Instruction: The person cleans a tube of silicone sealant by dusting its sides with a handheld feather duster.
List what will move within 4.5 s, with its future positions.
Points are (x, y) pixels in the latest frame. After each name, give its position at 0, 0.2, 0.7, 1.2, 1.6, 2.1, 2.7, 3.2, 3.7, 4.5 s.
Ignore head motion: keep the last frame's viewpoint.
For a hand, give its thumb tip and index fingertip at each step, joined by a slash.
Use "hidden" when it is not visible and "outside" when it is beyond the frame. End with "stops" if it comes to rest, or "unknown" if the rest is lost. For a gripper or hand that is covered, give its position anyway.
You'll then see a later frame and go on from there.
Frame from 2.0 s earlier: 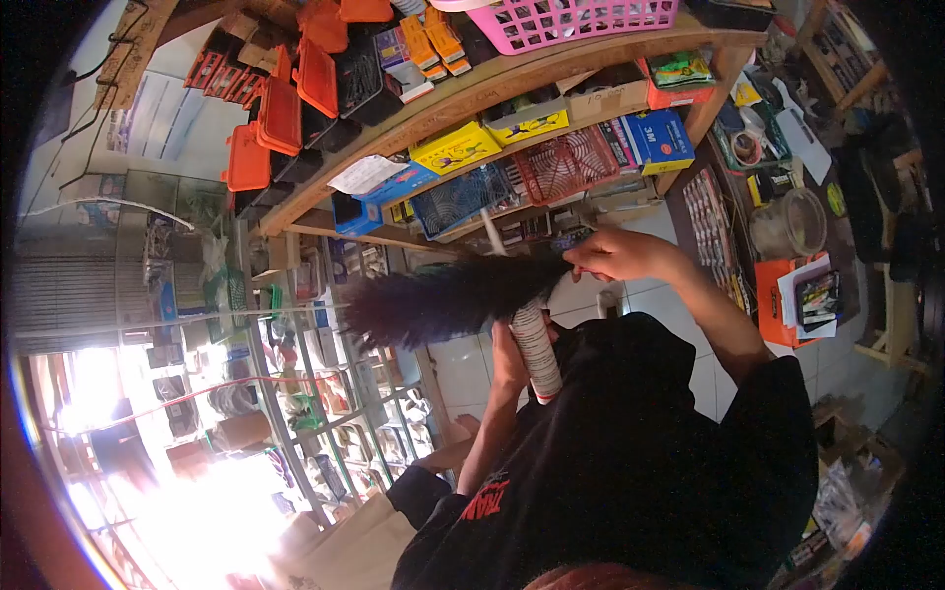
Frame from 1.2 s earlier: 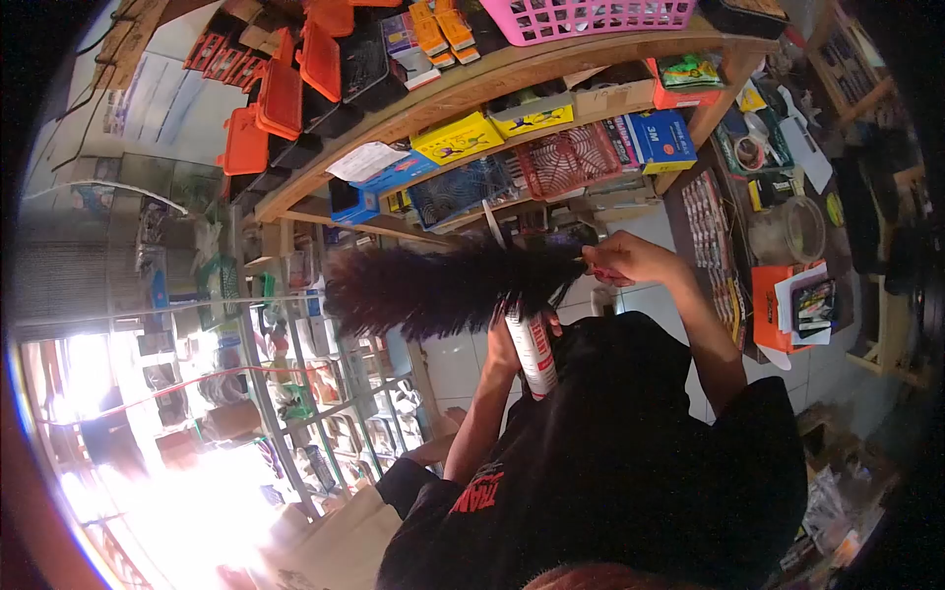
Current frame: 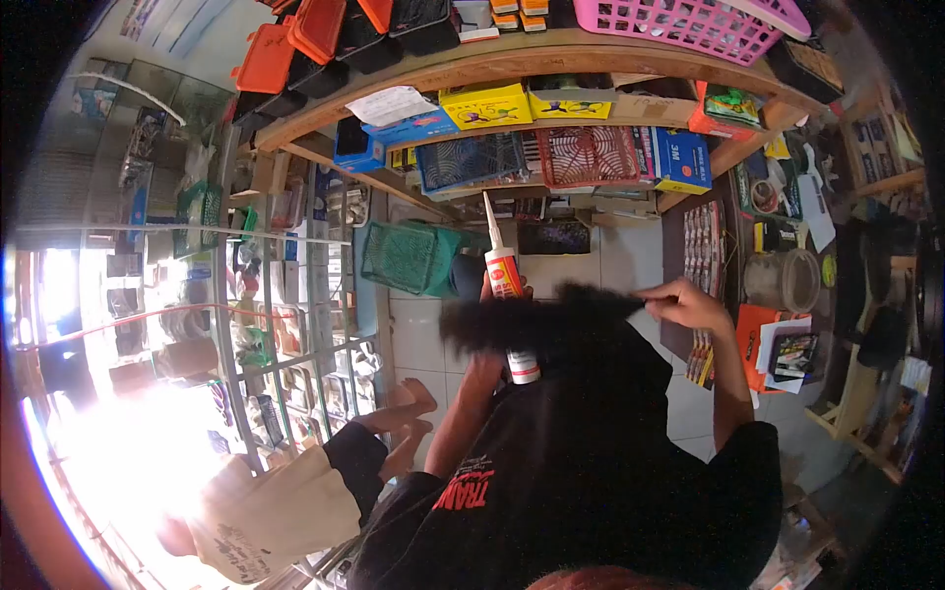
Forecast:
black feather duster: (549, 320) (551, 297) (557, 305) (566, 285) (569, 320) (566, 320) (566, 323) (572, 249) (565, 338) (566, 257)
white silicone sealant tube: (506, 292) (515, 326) (523, 342) (508, 307) (500, 268) (500, 275) (503, 276) (508, 292) (508, 286) (508, 296)
left hand: (486, 281)/(511, 275) (490, 279)/(514, 278) (486, 286)/(520, 282) (483, 264)/(510, 258) (474, 242)/(510, 245) (471, 250)/(509, 238) (485, 262)/(513, 263) (484, 254)/(518, 250) (487, 253)/(524, 257) (488, 262)/(515, 263)
right hand: (647, 309)/(636, 294) (651, 313)/(638, 304) (652, 299)/(645, 304) (674, 306)/(662, 306) (681, 300)/(680, 309) (677, 307)/(673, 315) (680, 303)/(683, 316) (683, 298)/(678, 302) (680, 312)/(680, 321) (675, 301)/(660, 291)

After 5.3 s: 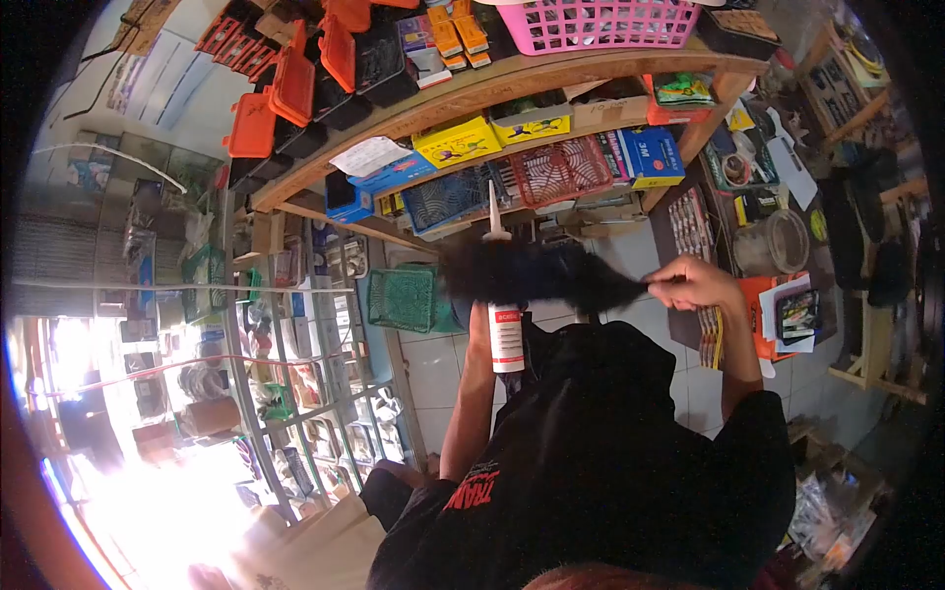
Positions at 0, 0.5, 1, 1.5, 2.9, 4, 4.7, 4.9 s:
black feather duster: (549, 274) (561, 344) (558, 251) (563, 343) (548, 277) (530, 262) (602, 211) (560, 255)
white silicone sealant tube: (505, 317) (502, 288) (507, 301) (508, 285) (368, 267) (349, 266) (347, 277) (354, 275)
left hand: (480, 285)/(499, 279) (481, 270)/(510, 264) (489, 274)/(514, 269) (492, 277)/(520, 278) (329, 271)/(350, 247) (308, 285)/(342, 248) (310, 290)/(329, 263) (314, 287)/(335, 262)
right hand: (657, 295)/(646, 294) (664, 299)/(655, 302) (664, 282)/(653, 280) (669, 296)/(664, 302) (670, 307)/(660, 297) (642, 306)/(632, 300) (685, 289)/(696, 302) (670, 297)/(681, 311)

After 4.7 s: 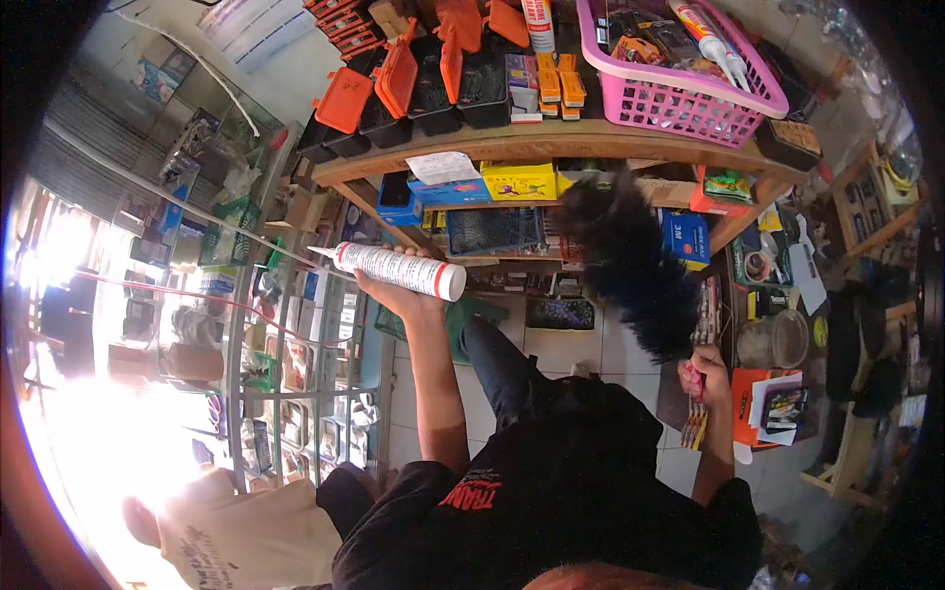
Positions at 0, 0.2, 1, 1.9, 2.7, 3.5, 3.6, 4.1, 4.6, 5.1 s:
black feather duster: (638, 276) (593, 306) (560, 319) (622, 265) (547, 326) (538, 333) (540, 324) (542, 324) (548, 323) (562, 324)
right hand: (695, 359)/(701, 373) (680, 363)/(686, 378) (643, 373)/(636, 369) (664, 361)/(662, 379) (640, 385)/(636, 388) (628, 384)/(632, 393) (626, 371)/(630, 357) (628, 366)/(627, 343) (634, 354)/(633, 329) (646, 368)/(656, 381)

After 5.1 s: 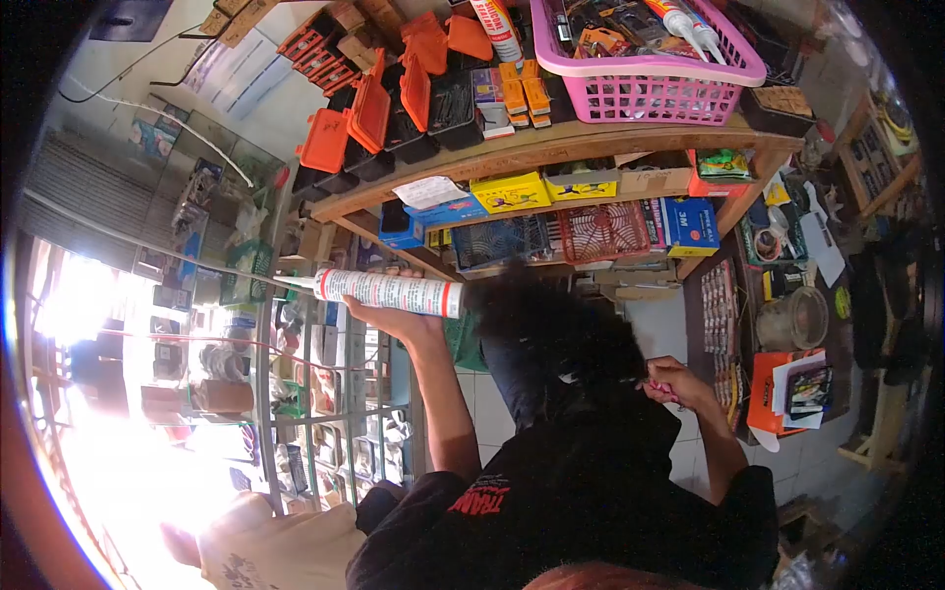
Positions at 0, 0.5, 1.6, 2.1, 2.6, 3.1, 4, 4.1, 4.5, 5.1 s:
black feather duster: (561, 332) (580, 318) (553, 346) (552, 332) (659, 273) (675, 10) (609, 1) stops
white silicone sealant tube: (390, 292) (388, 301) (393, 305) (409, 297) (394, 298) (433, 290) (504, 207) (492, 193) (411, 44) outside
left hand: (345, 300)/(377, 273) (341, 308)/(370, 283) (347, 310)/(380, 286) (366, 300)/(400, 277) (353, 302)/(384, 280) (386, 289)/(425, 266) (523, 229)/(476, 194) (537, 224)/(466, 185) (445, 82)/(386, 36) (467, 13)/outside
right hand: (650, 369)/(662, 381) (660, 365)/(672, 380) (640, 382)/(654, 394) (638, 370)/(645, 383) (709, 348)/(709, 363) (767, 123)/(756, 74) (484, 210)/(472, 120) (464, 227)/(457, 126) (391, 64)/(325, 10) outside

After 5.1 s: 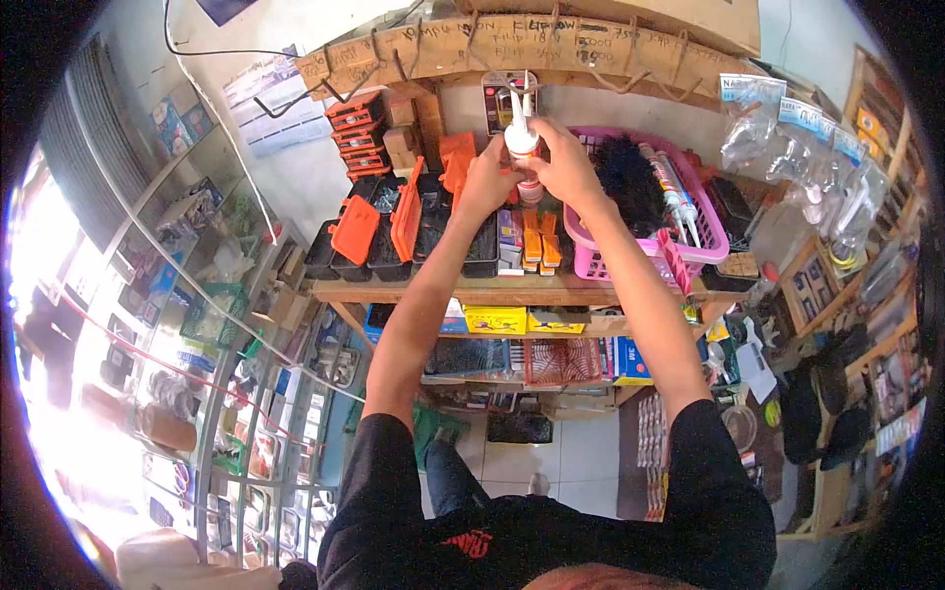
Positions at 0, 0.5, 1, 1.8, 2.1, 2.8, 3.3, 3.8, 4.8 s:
black feather duster: (635, 189) (635, 189) (635, 189) (635, 189) (635, 189) (635, 189) (635, 189) (635, 189) (671, 232)
white silicone sealant tube: (523, 152) (530, 153) (531, 155) (528, 157) (529, 172) stops
white silicone sealant tube: (660, 176) (660, 176) (660, 176) (660, 176) (669, 176) (700, 194) (584, 409) (518, 430) (459, 419)
left hand: (529, 173)/(515, 139) (525, 177)/(517, 156) (527, 175)/(515, 156) (548, 192)/(522, 168) (545, 224)/(528, 203) (645, 281)/(654, 223) (568, 439)/(580, 400) (540, 440)/(524, 424) (480, 410)/(467, 406)
right hand: (524, 161)/(528, 125) (530, 163)/(537, 133) (534, 166)/(542, 141) (673, 220)/(677, 216) (687, 191)/(692, 205) (778, 286)/(768, 299) (663, 408)/(665, 401) (664, 216)/(669, 210) (663, 320)/(672, 300)

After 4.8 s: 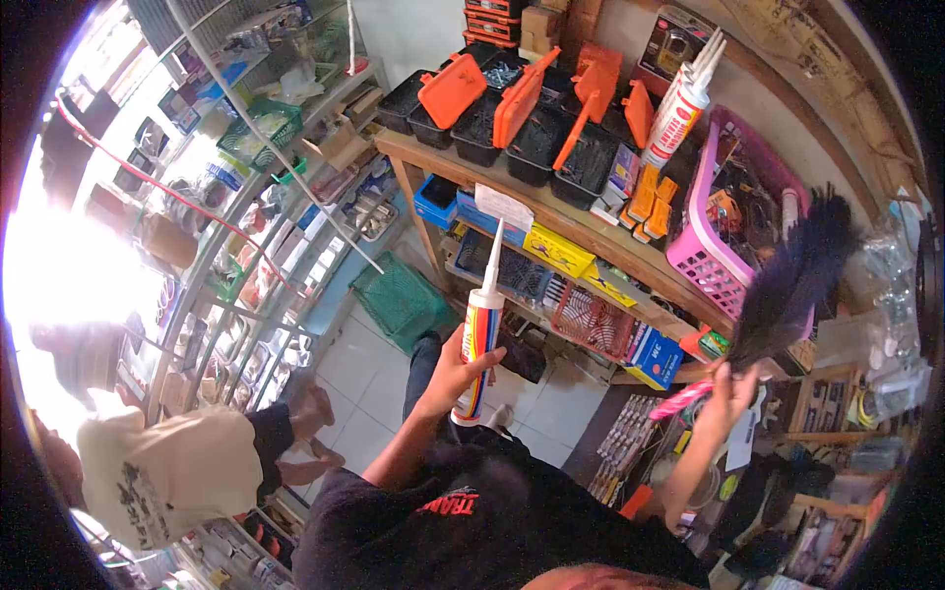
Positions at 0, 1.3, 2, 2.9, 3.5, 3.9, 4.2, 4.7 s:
black feather duster: (786, 291) (582, 360) (561, 390) (699, 432) (717, 513) (736, 513) (749, 501) (755, 489)
white silicone sealant tube: (477, 351) (508, 399) (498, 425) (617, 439) (682, 495) (709, 501) (727, 490) (738, 470)
left hand: (505, 354)/(492, 339) (530, 412)/(524, 383) (527, 427)/(515, 408) (613, 454)/(622, 428) (672, 511)/(678, 495) (705, 514)/(706, 501) (722, 505)/(722, 491) (733, 485)/(733, 474)
right hand: (725, 365)/(742, 350) (637, 413)/(637, 399) (630, 429)/(630, 417) (683, 503)/(690, 494) (676, 571)/(684, 564) (715, 568)/(721, 561) (722, 562)/(728, 557) (735, 551)/(742, 546)

